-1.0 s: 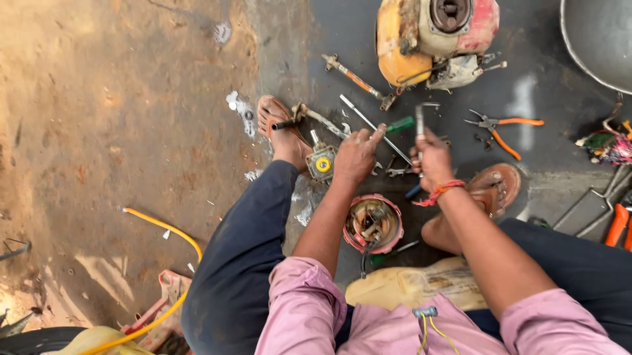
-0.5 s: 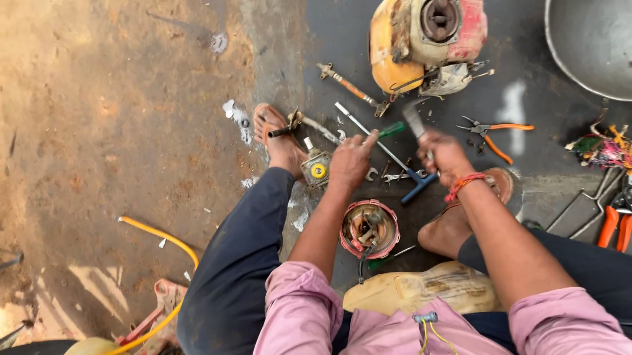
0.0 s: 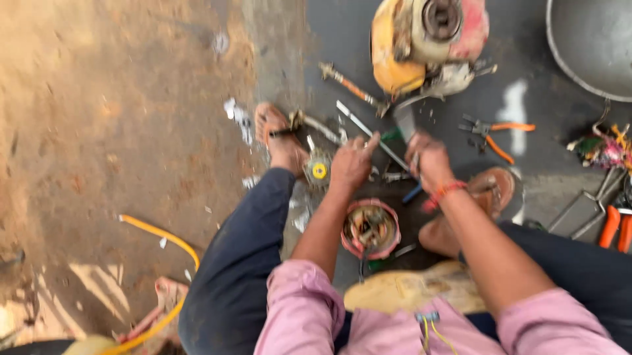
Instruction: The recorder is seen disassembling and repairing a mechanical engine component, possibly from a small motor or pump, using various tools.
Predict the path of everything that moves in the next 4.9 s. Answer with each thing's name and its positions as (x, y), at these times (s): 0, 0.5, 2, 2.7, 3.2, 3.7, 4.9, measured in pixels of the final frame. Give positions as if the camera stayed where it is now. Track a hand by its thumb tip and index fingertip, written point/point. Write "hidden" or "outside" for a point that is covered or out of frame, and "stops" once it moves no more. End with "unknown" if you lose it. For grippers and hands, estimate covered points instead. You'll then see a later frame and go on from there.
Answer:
L-shaped metal socket wrench: (410, 136) (443, 130) (428, 129) (423, 133) (428, 133) (412, 158) (412, 129)
metal pump body with yellow cap: (320, 170) (320, 170) (320, 170) (320, 170) (320, 170) (320, 170) (335, 160)
left hand: (363, 152)/(377, 131) (364, 151)/(379, 128) (365, 151)/(376, 130) (366, 155)/(377, 131) (361, 154)/(374, 131) (369, 154)/(380, 132) (333, 175)/(316, 141)
right hand: (414, 137)/(411, 141) (438, 129)/(435, 127) (419, 135)/(414, 132) (427, 137)/(425, 140) (421, 140)/(416, 140) (409, 154)/(417, 132) (406, 143)/(406, 133)

